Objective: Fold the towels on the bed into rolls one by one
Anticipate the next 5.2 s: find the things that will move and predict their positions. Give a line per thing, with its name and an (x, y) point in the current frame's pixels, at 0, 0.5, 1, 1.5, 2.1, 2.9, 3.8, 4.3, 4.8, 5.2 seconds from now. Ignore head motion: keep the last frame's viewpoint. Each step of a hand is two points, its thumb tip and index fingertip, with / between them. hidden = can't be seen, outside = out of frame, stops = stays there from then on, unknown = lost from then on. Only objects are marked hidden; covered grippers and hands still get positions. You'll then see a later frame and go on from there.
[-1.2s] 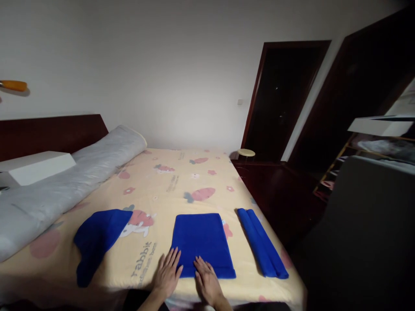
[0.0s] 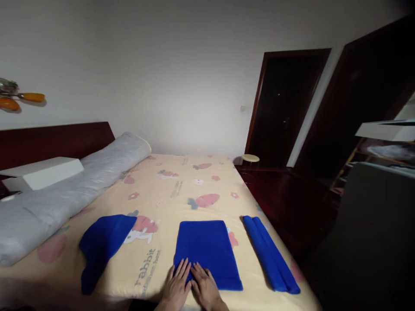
left hand: (191, 281)/(191, 263) (192, 280)/(191, 263) (191, 281)/(191, 263) (191, 281)/(192, 263) (189, 288)/(198, 278) (182, 288)/(195, 274) (189, 290)/(192, 276) (180, 286)/(180, 279) (178, 283)/(177, 278) (178, 280)/(188, 267)
right hand: (191, 280)/(189, 267) (222, 267)/(223, 256) (190, 274)/(189, 262) (220, 265)/(220, 256) (216, 295)/(207, 279) (226, 288)/(220, 279) (227, 288)/(223, 280) (228, 283)/(226, 279) (234, 275)/(236, 276) (238, 279)/(232, 275)

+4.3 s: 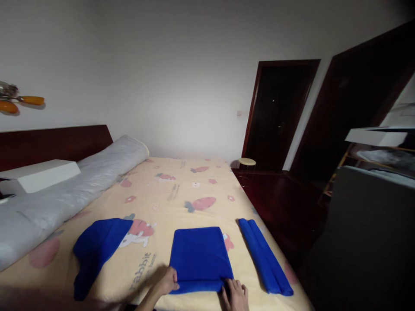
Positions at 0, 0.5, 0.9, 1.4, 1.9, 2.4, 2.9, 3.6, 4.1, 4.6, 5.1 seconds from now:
left hand: (175, 290)/(175, 282) (173, 286)/(172, 282) (174, 284)/(184, 271) (194, 302)/(200, 285) (184, 283)/(188, 275) (183, 279)/(190, 280) (173, 281)/(184, 266) (177, 278)/(179, 265) stops
right hand: (223, 286)/(222, 282) (230, 278)/(231, 280) (233, 282)/(228, 278) (202, 292)/(195, 277) (219, 280)/(219, 267) (199, 280)/(196, 273) (208, 276)/(207, 264) (218, 264)/(221, 254) (194, 272)/(194, 262) (209, 267)/(208, 258) (201, 261)/(201, 252)

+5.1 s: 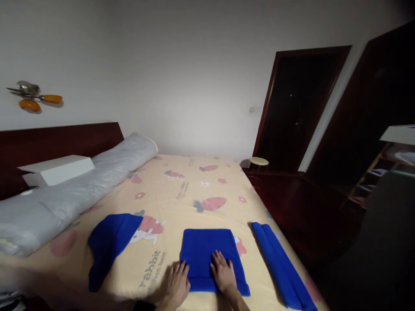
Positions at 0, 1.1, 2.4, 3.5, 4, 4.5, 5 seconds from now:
blue towel: (211, 257) (210, 259) (210, 257) (211, 269) stops
left hand: (186, 279)/(188, 265) (188, 289)/(201, 278) (189, 284)/(198, 276) (186, 291)/(191, 282) (204, 296)/(214, 284) (186, 274)/(189, 267) (201, 292)/(204, 276)
right hand: (211, 263)/(210, 254) (233, 292)/(228, 283) (242, 291)/(233, 285) (246, 297)/(239, 281) (227, 307)/(217, 283) (238, 281)/(237, 270) (230, 293)/(227, 275)

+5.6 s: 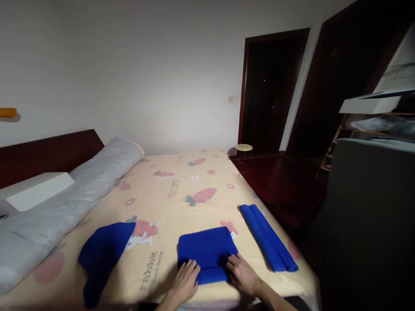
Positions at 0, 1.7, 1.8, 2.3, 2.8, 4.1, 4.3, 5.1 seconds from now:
left hand: (195, 282)/(200, 268) (185, 280)/(196, 266) (185, 280)/(196, 265) (189, 285)/(195, 268) (196, 282)/(202, 267) stops

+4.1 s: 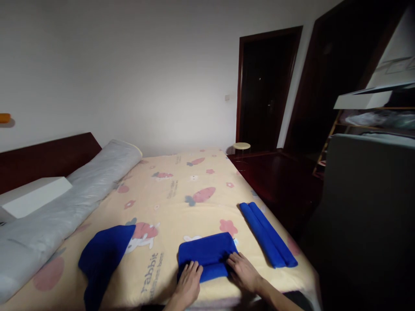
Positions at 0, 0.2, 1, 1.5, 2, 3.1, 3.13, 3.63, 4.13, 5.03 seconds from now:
left hand: (196, 283)/(201, 267) (196, 283)/(201, 267) (197, 283)/(201, 266) (196, 284)/(201, 266) (196, 283)/(201, 266) (201, 281)/(203, 262) (200, 280)/(201, 262) (192, 281)/(198, 265) (193, 287)/(197, 268) (191, 281)/(191, 258)
right hand: (234, 275)/(227, 267) (234, 275)/(227, 267) (233, 275)/(227, 267) (234, 275)/(227, 267) (233, 275)/(227, 268) (227, 281)/(220, 259) (228, 280)/(222, 258) (238, 277)/(227, 262) (238, 278)/(231, 270) (226, 265)/(225, 253)

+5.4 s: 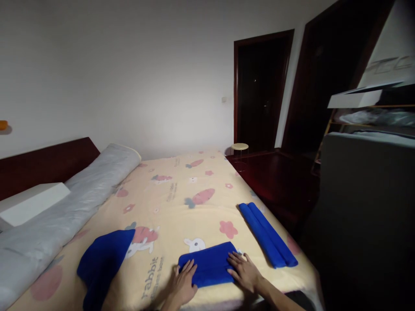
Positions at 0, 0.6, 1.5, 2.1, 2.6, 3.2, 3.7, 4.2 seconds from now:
left hand: (193, 289)/(196, 265) (198, 294)/(205, 268) (205, 289)/(209, 271) (209, 291)/(208, 261) (195, 286)/(190, 257) (193, 287)/(196, 267) (192, 281)/(203, 270) (189, 281)/(199, 268)
right hand: (226, 270)/(225, 260) (224, 283)/(218, 266) (211, 281)/(209, 277) (207, 283)/(204, 266) (227, 257)/(228, 248) (237, 260)/(236, 250) (228, 281)/(224, 277) (235, 268)/(226, 263)

